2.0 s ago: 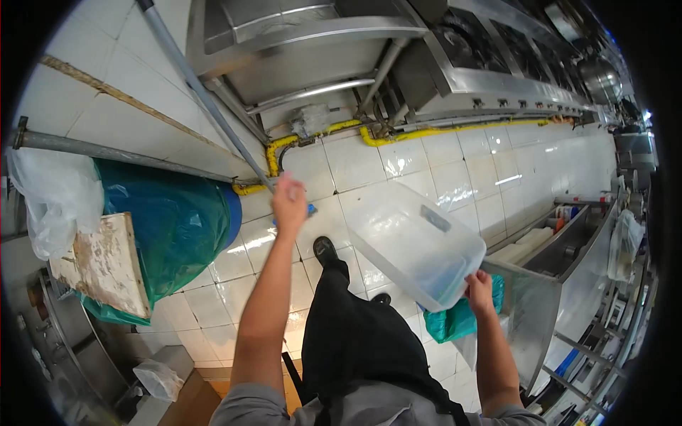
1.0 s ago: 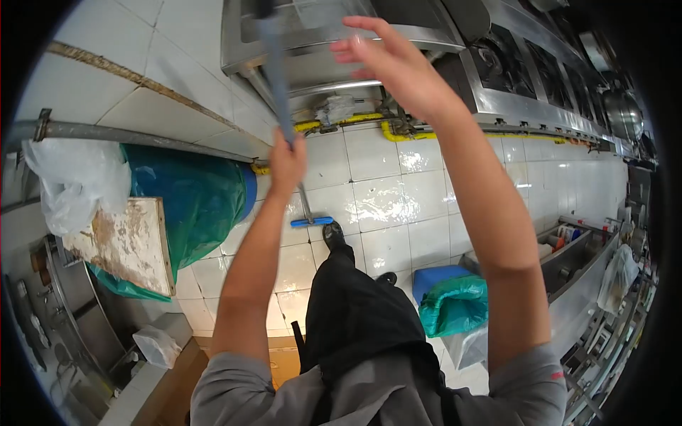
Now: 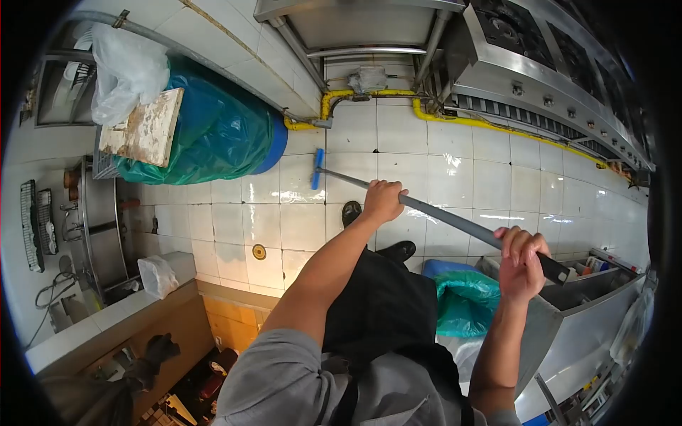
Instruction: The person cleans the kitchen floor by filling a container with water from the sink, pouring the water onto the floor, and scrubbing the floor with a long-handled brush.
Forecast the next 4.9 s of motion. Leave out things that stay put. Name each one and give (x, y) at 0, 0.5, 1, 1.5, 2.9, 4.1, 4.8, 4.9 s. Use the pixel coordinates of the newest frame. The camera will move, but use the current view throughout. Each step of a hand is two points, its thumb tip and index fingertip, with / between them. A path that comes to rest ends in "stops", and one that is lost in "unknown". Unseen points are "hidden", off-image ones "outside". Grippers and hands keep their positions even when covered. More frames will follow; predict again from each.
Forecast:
blue floor brush with long gray handle: (410, 202) (421, 205) (364, 222) (473, 241) (498, 322) (502, 222) (558, 282) (564, 297)
left hand: (402, 196)/(397, 197) (411, 201)/(411, 199) (363, 209)/(356, 212) (481, 238)/(465, 233) (493, 318)/(487, 307) (503, 221)/(492, 211) (561, 278)/(555, 271) (565, 296)/(561, 288)
right hand: (527, 249)/(521, 256) (508, 271)/(505, 275) (457, 291)/(449, 286) outside/(560, 406) unknown

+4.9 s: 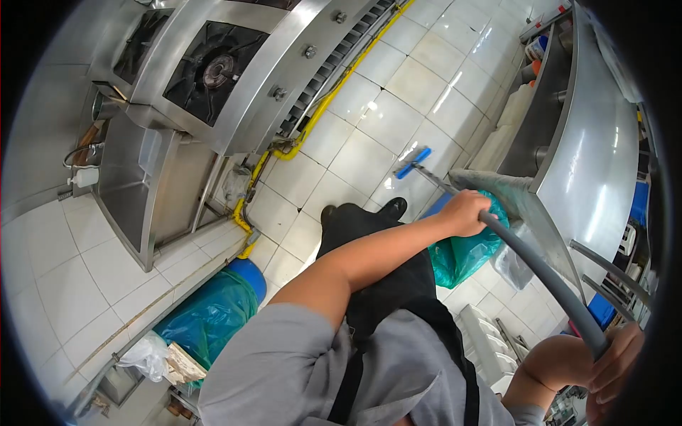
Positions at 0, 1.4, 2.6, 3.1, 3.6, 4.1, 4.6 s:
blue floor brush with long gray handle: (490, 220) (442, 101) (423, 215) (444, 249) (429, 233) (420, 232) (420, 225)
left hand: (492, 216)/(477, 216) (455, 113)/(445, 117) (414, 202)/(408, 202) (442, 240)/(435, 241) (422, 222)/(416, 224) (413, 221)/(406, 221) (409, 215)/(403, 216)

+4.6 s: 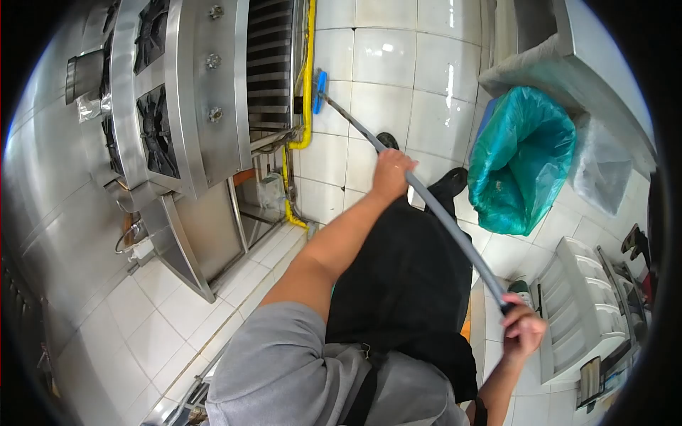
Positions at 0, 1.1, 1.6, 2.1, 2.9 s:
blue floor brush with long gray handle: (413, 182) (398, 119) (407, 174) (418, 179) (481, 342)
left hand: (415, 166)/(407, 170) (430, 115)/(420, 121) (413, 153)/(406, 158) (419, 162)/(412, 161) (540, 269)/(517, 266)

